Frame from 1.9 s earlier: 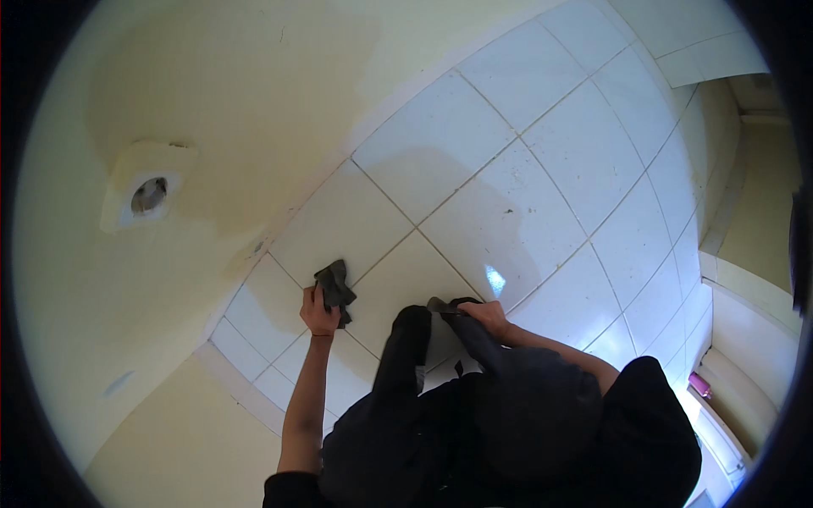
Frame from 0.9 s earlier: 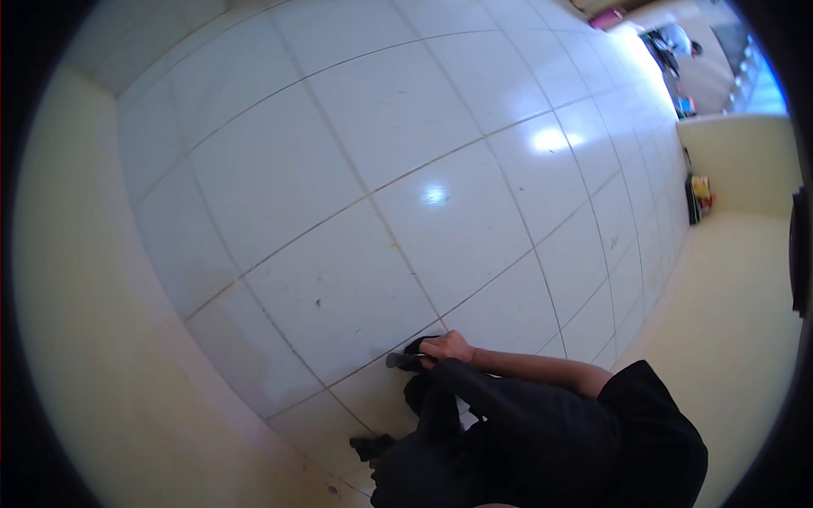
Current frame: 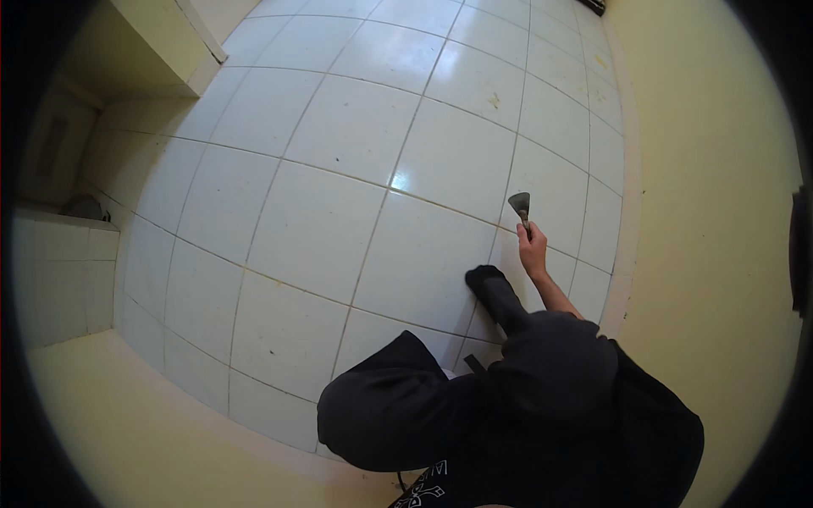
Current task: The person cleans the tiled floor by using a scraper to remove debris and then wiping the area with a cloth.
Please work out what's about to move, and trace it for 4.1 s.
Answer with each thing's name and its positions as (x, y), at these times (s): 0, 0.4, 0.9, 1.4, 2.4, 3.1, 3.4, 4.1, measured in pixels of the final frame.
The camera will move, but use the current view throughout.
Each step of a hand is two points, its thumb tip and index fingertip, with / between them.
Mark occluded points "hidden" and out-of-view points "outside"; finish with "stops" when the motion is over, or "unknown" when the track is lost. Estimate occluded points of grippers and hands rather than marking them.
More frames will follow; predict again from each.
dark gray cloth: hidden hidden (316, 357) (529, 253) (515, 147) (233, 30) (286, 53) (234, 97)
metal scraper: (523, 216) (544, 210) (556, 212) (598, 247) (591, 247) (593, 277) (591, 256) (581, 245)
left hand: (336, 401)/(327, 404) (317, 415)/(312, 420) (300, 359)/(292, 357) (542, 242)/(538, 235) (529, 124)/(527, 133) (245, 22)/(222, 25) (278, 44)/(272, 45) (225, 98)/(209, 102)
right hand: (518, 225)/(522, 234) (536, 215)/(535, 224) (550, 216)/(547, 222) (590, 251)/(585, 254) (584, 252)/(581, 256) (588, 281)/(583, 285) (586, 261)/(581, 266) (575, 251)/(571, 256)

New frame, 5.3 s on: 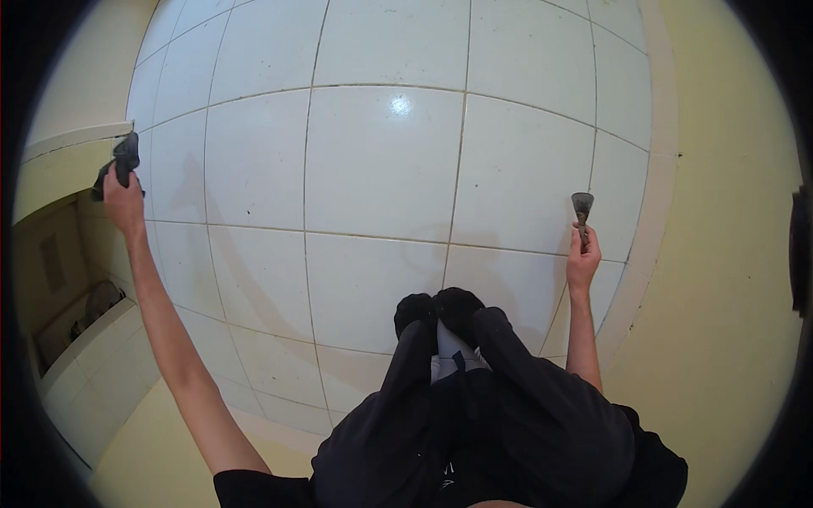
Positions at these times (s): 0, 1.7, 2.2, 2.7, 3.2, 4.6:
dark gray cloth: (121, 163) (352, 144) stops
metal scraper: (582, 217) (595, 177) (605, 176) (599, 176) (594, 166) (590, 58)
right hand: (576, 230)/(574, 226) (592, 195)/(601, 187) (598, 190)/(607, 183) (593, 193)/(601, 186) (588, 186)/(597, 177) (589, 72)/(593, 64)

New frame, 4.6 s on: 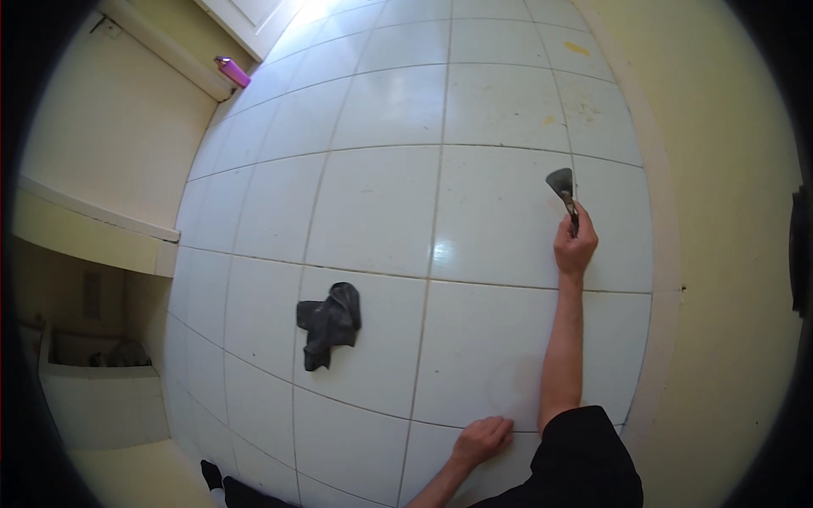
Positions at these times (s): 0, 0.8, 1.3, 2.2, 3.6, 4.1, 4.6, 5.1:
dark gray cloth: (329, 323) (330, 311) (453, 396) (456, 281) (476, 285) (469, 290) (479, 286) (528, 284)
metal scraper: (568, 199) (585, 199) (589, 199) (570, 187) hidden (620, 216) (610, 263) (632, 286)
left hand: (506, 431)/(506, 426) (339, 312)/(320, 291) (477, 418)/(510, 409) (497, 303)/(514, 278) (537, 293)/(531, 290) (520, 301)/(526, 282) (516, 280)/(527, 256) (574, 300)/(589, 274)
right hand: (567, 217)/(572, 205) (585, 211)/(589, 205) (589, 211)/(593, 204) (581, 205)/(582, 199) unknown

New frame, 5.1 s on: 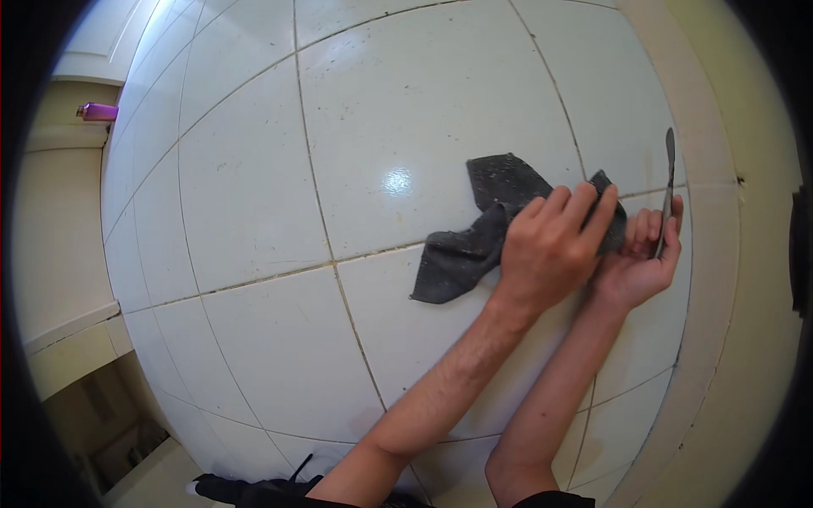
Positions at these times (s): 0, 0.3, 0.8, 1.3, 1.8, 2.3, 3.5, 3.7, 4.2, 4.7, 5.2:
dark gray cloth: (508, 222) (509, 214) (439, 203) (282, 204) (282, 182) (282, 169) (312, 138) (312, 139) (305, 139) (307, 141) (314, 141)
metal scraper: (668, 190) (668, 185) (663, 185) (628, 166) (626, 190) (597, 163) (573, 173) (582, 171) (597, 160) (587, 159) (566, 163)
left hand: (588, 230)/(607, 186) (585, 234)/(607, 179) (425, 131)/(448, 78) (221, 164)/(241, 155) (231, 132)/(249, 117) (217, 122)/(240, 114) (270, 90)/(294, 56) (266, 92)/(292, 59) (245, 97)/(281, 60) (240, 102)/(284, 66) (251, 95)/(295, 63)
right hand: (675, 219)/(671, 194) (673, 212)/(670, 184) (665, 211)/(663, 182) (654, 202)/(643, 172) (670, 164)/(655, 175) (679, 184)/(633, 174) (653, 157)/(617, 159) (662, 168)/(623, 167) (667, 174)/(635, 172) (660, 162)/(625, 167) (638, 148)/(598, 152)

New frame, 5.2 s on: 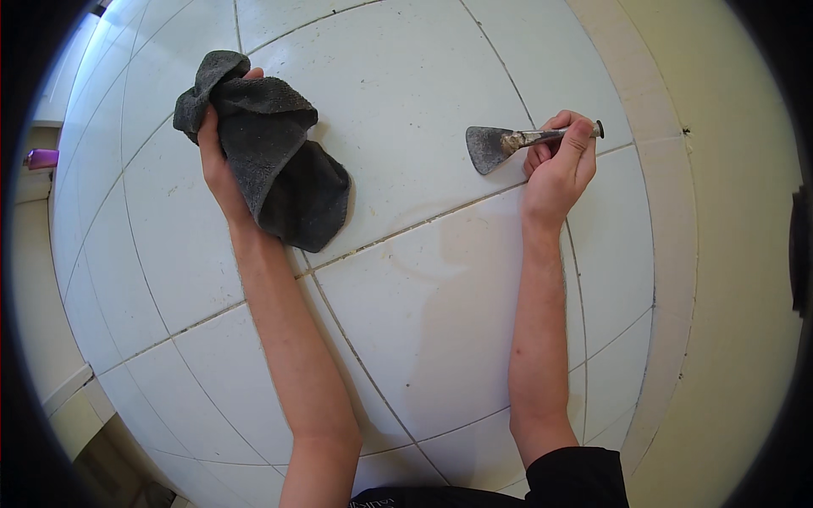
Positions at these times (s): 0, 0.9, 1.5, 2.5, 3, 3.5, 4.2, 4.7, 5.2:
dark gray cloth: (269, 152) (276, 148) (279, 152) (277, 151) (270, 151) (303, 119) stops
metal scraper: (521, 141) (512, 137) (521, 133) (522, 147) (515, 141) (529, 138) (508, 132) stops
left hand: (200, 111)/(243, 73) (224, 108)/(259, 83) (226, 113)/(256, 98) (223, 108)/(240, 94) (211, 121)/(232, 99) (280, 145)/(316, 79) (288, 149)/(327, 86) stops
right hand: (588, 118)/(550, 127) (572, 110)/(566, 90) (559, 110)/(588, 101) (565, 116)/(601, 104) (549, 111)/(583, 93) (572, 114)/(580, 99) (553, 106)/(575, 88) (551, 106)/(576, 90) (550, 103)/(564, 90)

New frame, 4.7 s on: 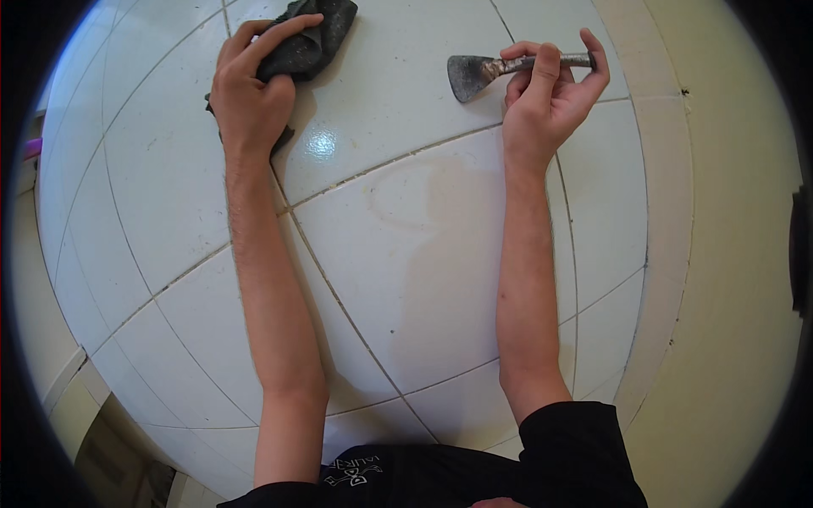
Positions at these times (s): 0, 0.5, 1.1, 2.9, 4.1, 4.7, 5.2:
metal scraper: (506, 67) (500, 65) (494, 70) hidden (501, 104) (481, 81) (486, 89)

